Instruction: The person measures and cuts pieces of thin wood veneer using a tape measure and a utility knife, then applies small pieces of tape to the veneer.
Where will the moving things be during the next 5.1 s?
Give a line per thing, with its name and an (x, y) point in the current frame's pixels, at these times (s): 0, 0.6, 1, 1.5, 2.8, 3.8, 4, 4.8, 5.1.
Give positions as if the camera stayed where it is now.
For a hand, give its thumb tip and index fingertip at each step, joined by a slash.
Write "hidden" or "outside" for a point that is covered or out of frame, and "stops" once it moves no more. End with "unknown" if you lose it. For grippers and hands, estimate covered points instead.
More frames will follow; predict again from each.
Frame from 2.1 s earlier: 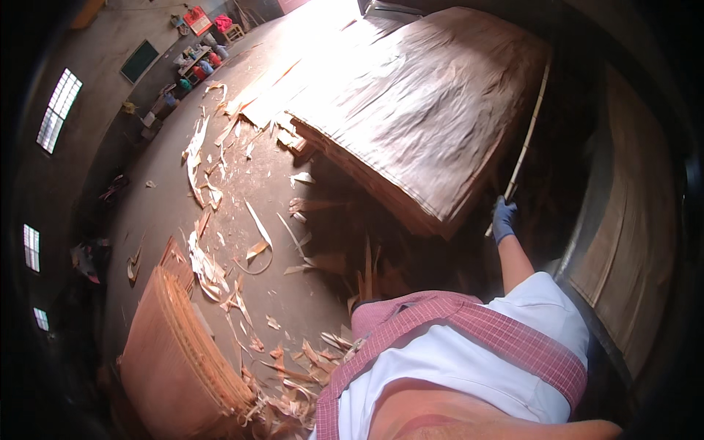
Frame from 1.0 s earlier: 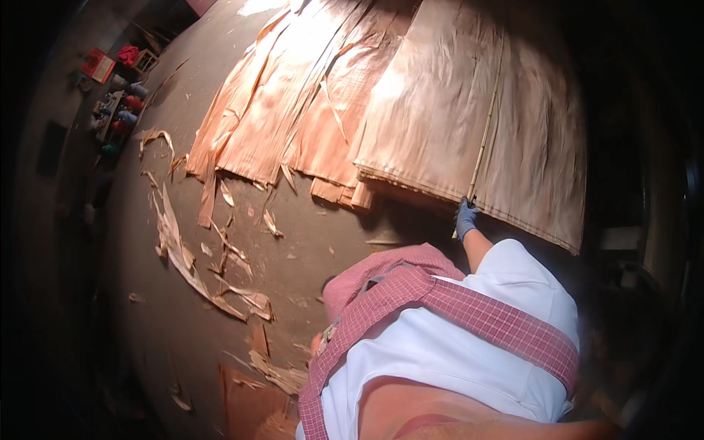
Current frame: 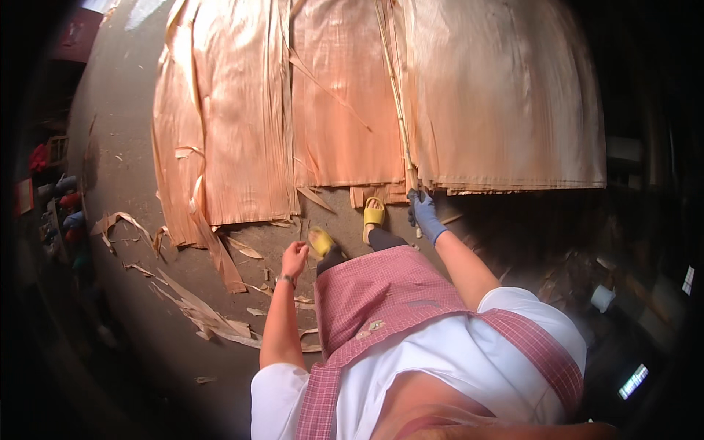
long bamboo stick: (398, 104) (365, 136) (371, 118) (393, 106) (422, 140) hidden hidden hidden hidden
long veneer sheet with a knot: (343, 93) (345, 127) (345, 109) (358, 78) (415, 155) (479, 217) (516, 225) (646, 179) (659, 173)
left hand: (307, 247)/(305, 243) (332, 163)/(319, 160) (324, 164)/(322, 168) (332, 196)/(333, 191) (354, 245)/(353, 236) (464, 269)/(464, 262) (503, 278)/(503, 276) (634, 225)/(636, 216) (654, 212)/(654, 204)
right hand: (411, 191)/(411, 196) (372, 198)/(369, 203) (382, 208)/(384, 209) (403, 233)/(406, 233) (423, 257)/(425, 256) (429, 299)/(419, 296) (459, 300)/(449, 295) (623, 237)/(620, 232) (645, 218)/(643, 214)

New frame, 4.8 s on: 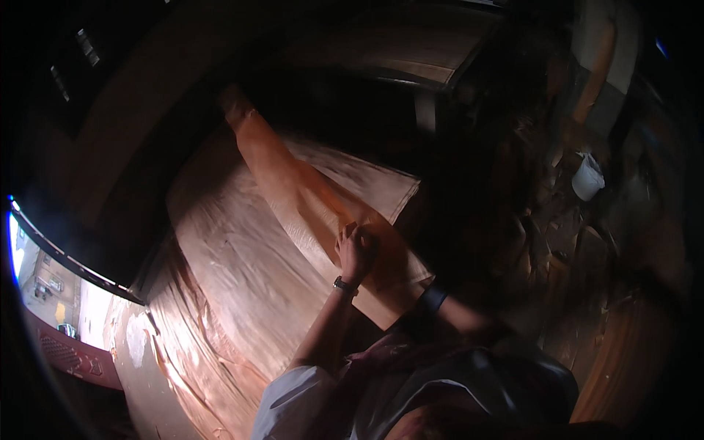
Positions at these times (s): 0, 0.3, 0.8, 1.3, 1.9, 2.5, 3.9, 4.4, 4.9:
long bamboo stick: hidden hidden hidden hidden hidden (386, 53) (423, 68) stops
long veneer sheet with a knot: (313, 209) (374, 117) (403, 47) (404, 31) (388, 61) (379, 68) (357, 69) (323, 76) (301, 71)
small dark utility knife: hidden hidden hidden (440, 48) (430, 76) (434, 74) (443, 69) (333, 53) (331, 57)
left hand: (374, 239)/(366, 229) (424, 136)/(415, 131) (438, 62)/(435, 64) (412, 33)/(417, 35) (406, 64)/(405, 69) (408, 78)/(407, 82) (357, 73)/(360, 75) (306, 74)/(308, 76) (278, 74)/(278, 76)
right hand: (393, 259)/(391, 258) (432, 157)/(430, 158) (463, 79)/(461, 80) (449, 50)/(447, 50) (433, 76)/(435, 78) (432, 72)/(435, 75) (441, 69)/(443, 68) (333, 53)/(334, 53) (331, 57)/(333, 56)

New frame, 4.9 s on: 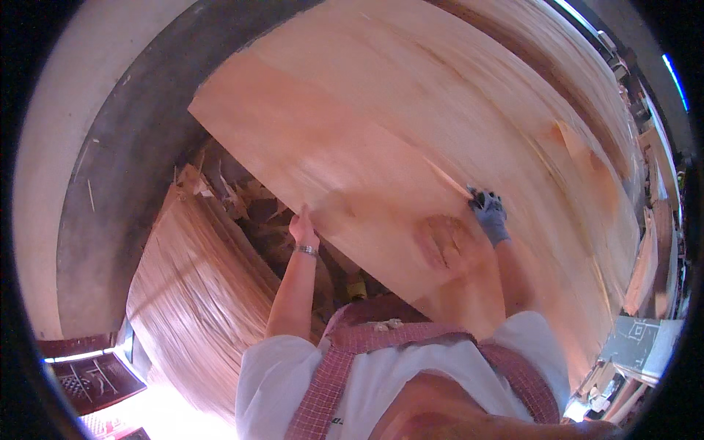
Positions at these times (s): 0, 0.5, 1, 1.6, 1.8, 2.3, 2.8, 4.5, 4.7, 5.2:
long veneer sheet with a knot: (380, 203) (363, 185) (349, 180) (450, 252) (461, 254) (450, 245) (397, 282) stops
small dark utility knife: (473, 195) (493, 202) (484, 197) (503, 241) (521, 294) (522, 290) (521, 235) (314, 82) (321, 94) (419, 155)
left hand: (305, 202)/(307, 210) (304, 195)/(305, 202) (284, 184)/(285, 195) (292, 177)/(290, 181) (294, 177)/(291, 181) (296, 174)/(286, 159) (342, 144)/(338, 117) (297, 85)/(296, 78) (299, 92)/(298, 83) (394, 165)/(408, 147)
right hand: (474, 203)/(477, 194) (491, 212)/(495, 211) (482, 208)/(489, 207) (504, 252)/(517, 249) (520, 295)/(529, 303) (522, 295)/(528, 298) (517, 239)/(524, 235) (315, 92)/(317, 85) (327, 102)/(328, 97) (420, 167)/(420, 165)

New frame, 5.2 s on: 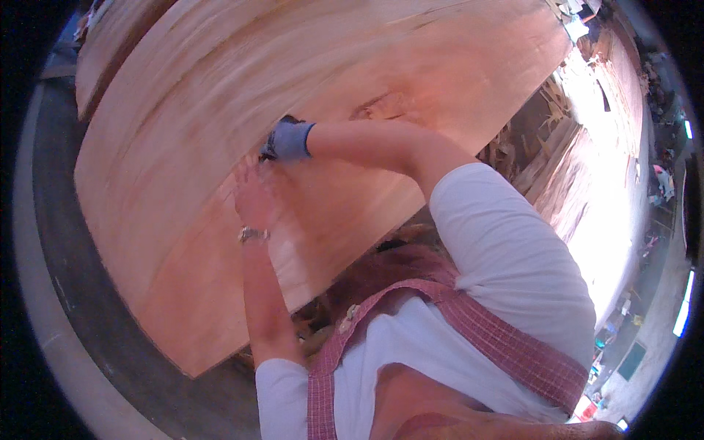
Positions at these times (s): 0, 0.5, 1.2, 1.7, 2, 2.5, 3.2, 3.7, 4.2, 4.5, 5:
small dark utility knife: (263, 155) (285, 152) (384, 157) (406, 134) (409, 114) (416, 37) (483, 4) outside outside outside outside
left hand: (271, 187)/(252, 166) (296, 167)/(271, 141) (290, 170)/(268, 140) (389, 139)/(371, 115) (417, 125)/(389, 100) (413, 142)/(383, 106) (471, 25)/(454, 15) (497, 27)/(479, 8) (495, 27)/(479, 8) (497, 23)/(482, 5) outside
right hand: (279, 157)/(275, 155) (309, 162)/(301, 154) (404, 157)/(394, 151) (423, 124)/(411, 126) (413, 112)/(406, 112) (426, 33)/(419, 33) (488, 7)/(484, 6) outside outside outside outside

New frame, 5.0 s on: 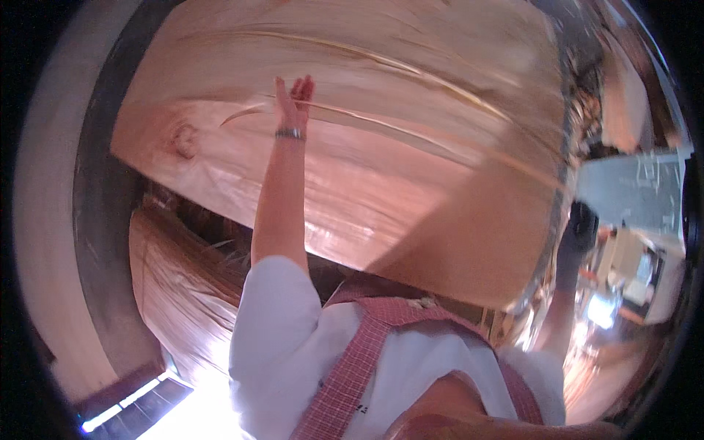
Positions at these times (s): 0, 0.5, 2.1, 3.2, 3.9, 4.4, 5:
small dark utility knife: (577, 206) (470, 231) (612, 263) (576, 78) (570, 11) hidden (627, 51)
thin veneer offcut strip: (368, 119) (327, 162) hidden hidden hidden hidden hidden
left hand: (268, 84)/(290, 82) (314, 6)/(309, 6) (543, 196)/(535, 193) unknown
right hand: (573, 212)/(573, 204) (461, 242)/(461, 235) (606, 262)/(603, 266) (574, 82)/(574, 85) (572, 17)/(565, 13) unknown

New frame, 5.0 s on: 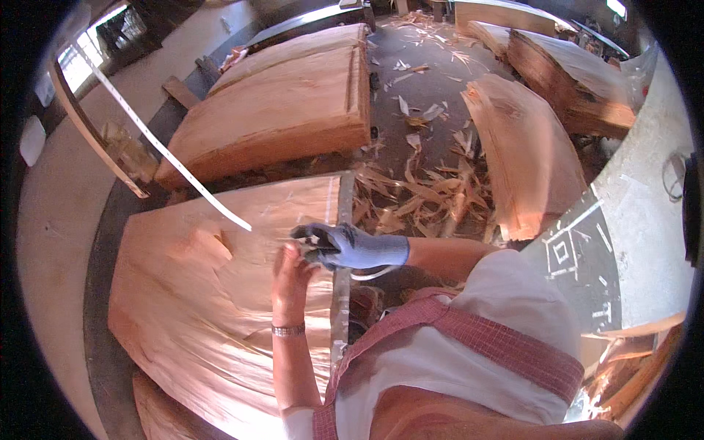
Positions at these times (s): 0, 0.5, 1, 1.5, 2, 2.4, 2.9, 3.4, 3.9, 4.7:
small dark utility knife: (299, 239) (392, 287) (381, 334) (371, 374) (361, 407) (311, 377) (318, 380) (254, 372) (212, 362) outside
long white tape strip: (368, 274) (383, 316) (384, 379) (384, 427) (357, 425) (321, 390) (325, 390) (300, 381) (266, 378) (269, 426)
left hand: (284, 246)/(300, 244) (363, 345)/(364, 347) (363, 351)/(356, 358) outside (349, 433)/(344, 438) (320, 411)/(318, 413) (339, 401)/(320, 401) (274, 398)/(259, 393) (230, 384)/(218, 379) (231, 373)/(222, 367)
right hand: (310, 257)/(297, 238) (394, 294)/(393, 286) (367, 328)/(369, 325) (366, 327)/(366, 325) (365, 410)/(363, 410) (319, 381)/(320, 372) (325, 380)/(323, 372) (260, 380)/(267, 378) (220, 372)/(223, 361) outside

